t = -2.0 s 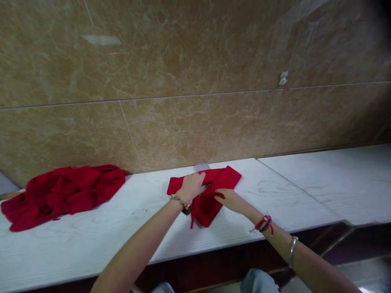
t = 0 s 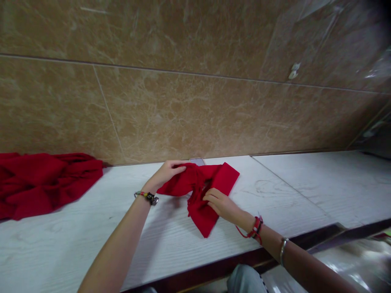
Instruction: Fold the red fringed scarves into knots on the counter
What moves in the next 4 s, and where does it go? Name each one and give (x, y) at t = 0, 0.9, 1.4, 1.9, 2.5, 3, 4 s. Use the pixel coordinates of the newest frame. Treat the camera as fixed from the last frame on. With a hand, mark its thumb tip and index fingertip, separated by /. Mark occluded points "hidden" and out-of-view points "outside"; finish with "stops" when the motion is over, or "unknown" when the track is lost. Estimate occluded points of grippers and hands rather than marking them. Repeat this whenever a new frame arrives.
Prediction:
red fringed scarf: (200, 190) (203, 192) (204, 192) (207, 191) (208, 188) (216, 194) (215, 196)
left hand: (187, 168)/(191, 164) (197, 197)/(199, 194) (206, 195)/(200, 166) (200, 183)/(190, 167) (206, 192)/(197, 175) (205, 194)/(202, 178) (200, 198)/(201, 187)
right hand: (208, 202)/(203, 203) (208, 194)/(201, 193) (206, 183)/(201, 180) (226, 189)/(226, 193) (222, 205)/(218, 205) (265, 207)/(259, 200) (239, 223)/(231, 222)

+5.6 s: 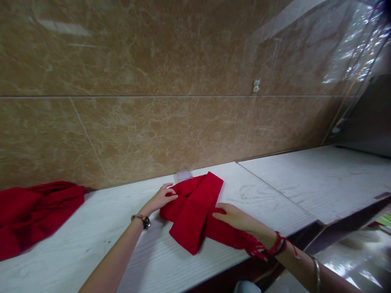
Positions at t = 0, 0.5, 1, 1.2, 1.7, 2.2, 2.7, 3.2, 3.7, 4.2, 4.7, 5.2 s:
red fringed scarf: (197, 212) (200, 214) (198, 214) (197, 214) (188, 197) (190, 196) (191, 199) (193, 198) (192, 198) (190, 202) (189, 205) (194, 205)
left hand: (177, 196)/(176, 198) (198, 201)/(196, 199) (172, 190)/(170, 192) (169, 187)/(168, 190) (165, 184)/(163, 178) (171, 198)/(170, 200) (180, 196)/(177, 197) (171, 182)/(167, 179) (177, 190)/(182, 188) (171, 187)/(169, 184) (169, 188)/(168, 183) (171, 185)/(170, 178)
right hand: (213, 216)/(210, 215) (222, 222)/(216, 207) (215, 175)/(216, 171) (211, 175)/(210, 176) (202, 172)/(201, 167) (203, 204)/(196, 193) (225, 209)/(214, 193) (226, 201)/(219, 187) (211, 214)/(203, 213) (202, 209)/(197, 211) (194, 168)/(195, 167) (209, 169)/(207, 169)

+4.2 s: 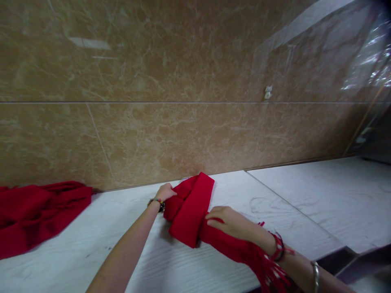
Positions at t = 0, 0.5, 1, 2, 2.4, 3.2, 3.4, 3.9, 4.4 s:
red fringed scarf: (195, 212) (194, 215) (199, 215) (197, 215) (201, 222) (199, 219) stops
left hand: (176, 194)/(174, 190) (174, 195)/(173, 190) (176, 192)/(176, 185) (182, 204)/(186, 203) (187, 208)/(185, 211) (174, 194)/(172, 199) (171, 197)/(171, 192) (192, 211)/(191, 210) (192, 218)/(192, 204)
right hand: (207, 222)/(202, 223) (200, 175)/(201, 174) (216, 177)/(214, 176) (199, 195)/(197, 195) (205, 203)/(204, 198) (217, 181)/(217, 182) (217, 182)/(216, 181) (214, 189)/(210, 187) (211, 189)/(206, 181)

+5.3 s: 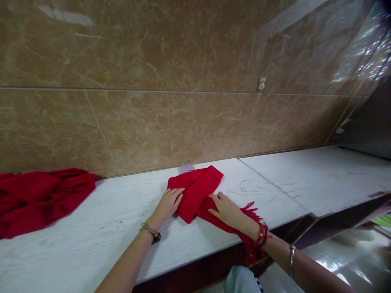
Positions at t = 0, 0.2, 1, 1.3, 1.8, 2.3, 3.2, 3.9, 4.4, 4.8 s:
left hand: (182, 195)/(186, 190) (183, 200)/(186, 191) (188, 201)/(191, 193) (186, 194)/(193, 188) (182, 199)/(187, 189) (182, 200)/(181, 188) (184, 204)/(187, 188) (185, 197)/(186, 186) stops
right hand: (211, 208)/(209, 197) (208, 219)/(205, 209) (198, 228)/(192, 220) (195, 231)/(187, 223) (199, 231)/(193, 219) (210, 187)/(214, 177) (209, 167)/(209, 163) (223, 206)/(212, 201) (210, 220)/(198, 212) (210, 225)/(196, 221)

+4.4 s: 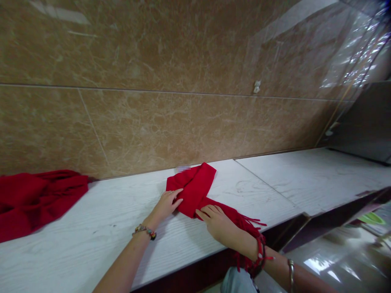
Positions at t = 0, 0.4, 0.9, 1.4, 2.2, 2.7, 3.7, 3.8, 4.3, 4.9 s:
left hand: (182, 200)/(184, 190) (182, 200)/(184, 189) (188, 204)/(191, 195) (186, 197)/(189, 188) (174, 179)/(172, 178) (167, 177)/(167, 174) unknown
right hand: (207, 221)/(195, 213) (207, 227)/(194, 223) (205, 236)/(196, 235) (204, 227)/(193, 221) (208, 165)/(208, 164) (213, 169)/(211, 168) (194, 213)/(190, 194) (194, 216)/(189, 196) (203, 219)/(197, 200) (214, 167)/(215, 168)

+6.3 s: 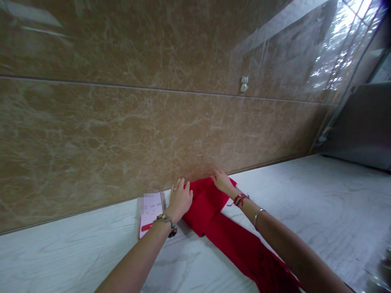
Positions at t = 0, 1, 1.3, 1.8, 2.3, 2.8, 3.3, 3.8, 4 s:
left hand: (191, 192)/(189, 184) (196, 219)/(196, 206) (208, 230)/(207, 211) (202, 236)/(195, 211) (205, 235)/(197, 212) (235, 245)/(235, 230) (239, 245)/(241, 229) stops

